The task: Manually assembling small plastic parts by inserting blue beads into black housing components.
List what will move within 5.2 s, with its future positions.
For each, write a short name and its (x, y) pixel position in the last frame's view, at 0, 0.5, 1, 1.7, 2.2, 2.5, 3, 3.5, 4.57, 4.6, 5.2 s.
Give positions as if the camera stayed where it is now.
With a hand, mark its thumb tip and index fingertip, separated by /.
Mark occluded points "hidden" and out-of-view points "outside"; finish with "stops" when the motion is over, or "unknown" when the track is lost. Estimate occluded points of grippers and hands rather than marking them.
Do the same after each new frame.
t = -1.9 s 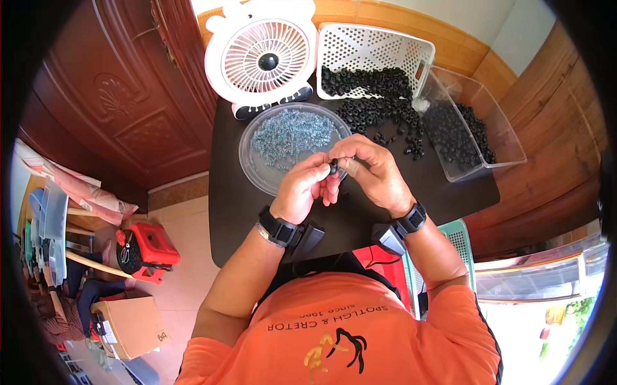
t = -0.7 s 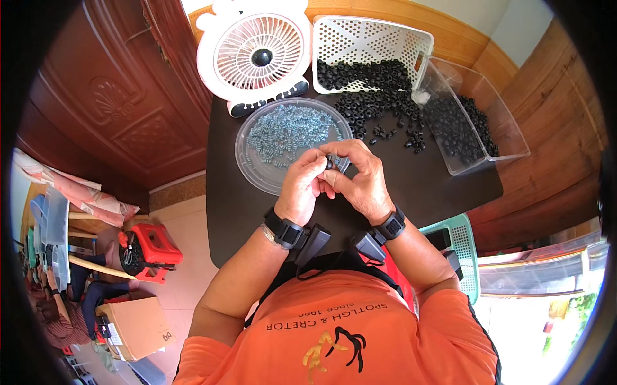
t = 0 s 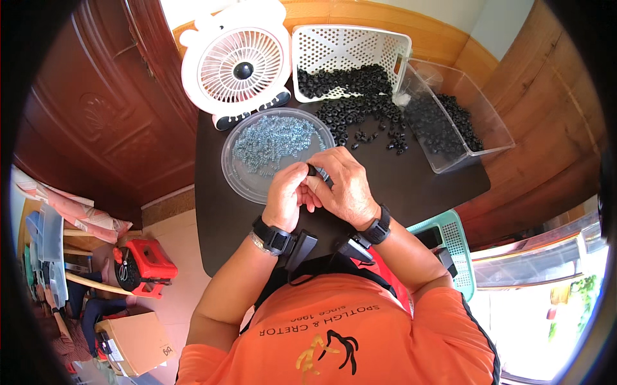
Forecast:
small black plastic housing: hidden hidden hidden hidden (362, 119) (317, 160) (309, 164) (278, 150) (265, 152) stops
left hand: (300, 163)/(316, 178) (288, 156)/(303, 165) (284, 157)/(298, 164) (287, 157)/(298, 164) (295, 157)/(307, 165) (304, 160)/(316, 160) (301, 161)/(313, 165) (271, 150)/(282, 152) (258, 152)/(266, 155) stops
right hand: (313, 178)/(316, 166) (434, 96)/(435, 89) (376, 124)/(374, 120) (383, 126)/(384, 120) (362, 127)/(360, 112) (323, 167)/(312, 150) (315, 173)/(307, 153) (314, 156)/(314, 147) (301, 156)/(297, 147) (300, 157)/(296, 150) (315, 153)/(310, 151)

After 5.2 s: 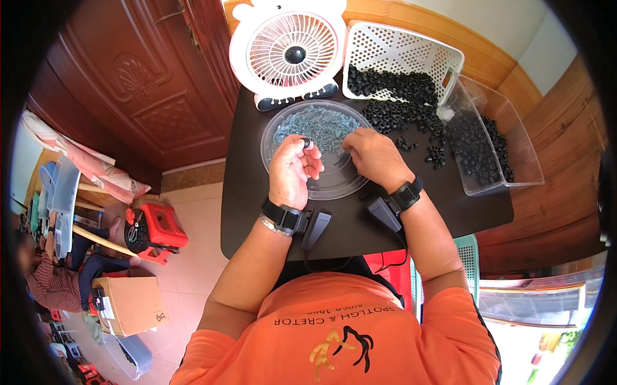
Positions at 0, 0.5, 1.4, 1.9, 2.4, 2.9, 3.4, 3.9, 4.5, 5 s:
small black plastic housing: (306, 142) (308, 142) (340, 155) (329, 152) (335, 152) (349, 163) (356, 167) stops
small black plastic cap: (396, 176) (396, 176) (396, 176) (396, 176) (396, 176) (386, 166) (373, 151) (361, 158) (357, 163) (356, 163)
left hand: (300, 142)/(307, 147) (301, 142)/(308, 146) (334, 151)/(342, 156) (325, 149)/(334, 152) (328, 151)/(337, 155) (343, 160)/(351, 165) (352, 165)/(358, 169) stops
right hand: (354, 151)/(350, 148) (343, 153)/(337, 146) (345, 144)/(342, 143) (339, 151)/(336, 152) (425, 159)/(425, 156) (394, 171)/(396, 166) (380, 149)/(372, 145) (368, 154)/(360, 151) (363, 159)/(360, 156) (363, 165)/(366, 156)

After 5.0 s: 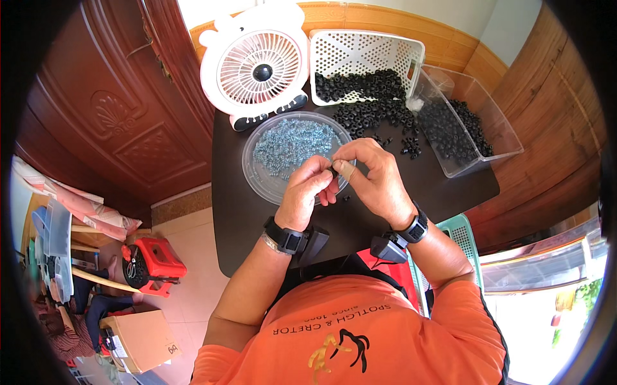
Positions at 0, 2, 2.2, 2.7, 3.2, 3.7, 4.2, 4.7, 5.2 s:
small black plastic housing: (333, 171) hidden (481, 86) hidden hidden hidden hidden hidden hidden
left hand: (327, 170)/(334, 173) (314, 165)/(333, 172) (309, 160)/(326, 171) (304, 159)/(318, 168) (301, 160)/(315, 168) (303, 160)/(316, 168) (305, 159)/(318, 169) (303, 158)/(316, 165) (319, 162)/(331, 169)
right hand: (340, 167)/(341, 158) (364, 149)/(373, 137) (470, 80)/(477, 72) (379, 128)/(379, 123) (348, 121)/(343, 108) (383, 152)/(375, 134) (387, 213)/(389, 195) (360, 212)/(365, 198) (352, 188)/(355, 175)

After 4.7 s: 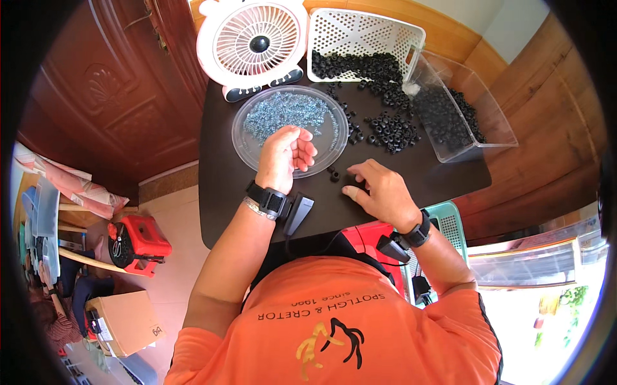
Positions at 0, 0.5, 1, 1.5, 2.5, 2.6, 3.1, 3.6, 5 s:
small black plastic housing: hidden (342, 153) (321, 144) (309, 134) (264, 117) (263, 118) (266, 119) (268, 120) (305, 131)
left hand: (295, 129)/(307, 138) (311, 134)/(322, 142) (310, 138)/(326, 139) (298, 130)/(313, 128) (255, 117)/(265, 120) (254, 117)/(265, 122) (258, 119)/(268, 123) (261, 119)/(272, 124) (298, 130)/(309, 133)
right hand: (350, 188)/(356, 174) (343, 162)/(346, 150) (325, 155)/(323, 134) (313, 142)/(312, 122) (305, 137)/(303, 137) (313, 129)/(311, 131) (307, 144)/(299, 139) (305, 129)/(304, 126) (310, 121)/(308, 119)

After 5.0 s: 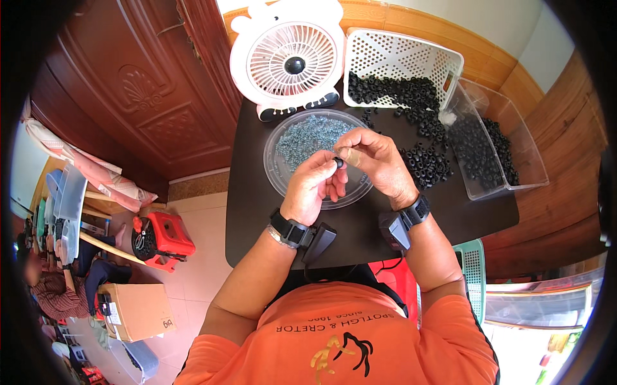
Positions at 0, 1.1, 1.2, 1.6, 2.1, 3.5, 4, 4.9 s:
small black plastic housing: (337, 162) (334, 162) (335, 161) (341, 165) (348, 170) (344, 170) (347, 173) (348, 173)
small black plastic cap: hidden hidden hidden hidden (359, 154) (347, 163) (349, 166) (350, 167)
right hand: (343, 153)/(341, 150) (409, 173)/(411, 169) (408, 174)/(410, 168) (410, 172)/(411, 168) (365, 153)/(357, 149) (356, 162)/(349, 158) (359, 167)/(354, 162) (360, 168)/(354, 163)

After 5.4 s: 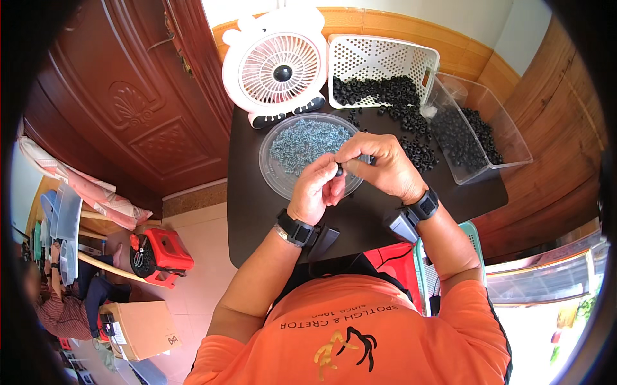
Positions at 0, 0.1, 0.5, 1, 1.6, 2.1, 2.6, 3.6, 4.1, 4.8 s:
small black plastic housing: (339, 171) (338, 171) (337, 167) (338, 168) (340, 166) (343, 169) (339, 171) (350, 177) stops
small black plastic cap: (339, 166) (339, 165) (336, 163) (338, 164) (339, 159) (342, 164) (339, 166) (351, 172) stops
left hand: (332, 162)/(343, 171) (330, 161)/(341, 169) (327, 159)/(342, 162) (327, 160)/(342, 161) (332, 162)/(344, 166) (335, 163)/(347, 168) (328, 161)/(342, 168) (343, 176)/(356, 186) (347, 175)/(359, 191) (339, 173)/(352, 180)
right hand: (349, 166)/(343, 159) (347, 168)/(340, 160) (341, 174)/(333, 156) (339, 175)/(332, 157) (341, 175)/(337, 154) (345, 177)/(338, 157) (341, 179)/(334, 161) (342, 192)/(350, 167) stops

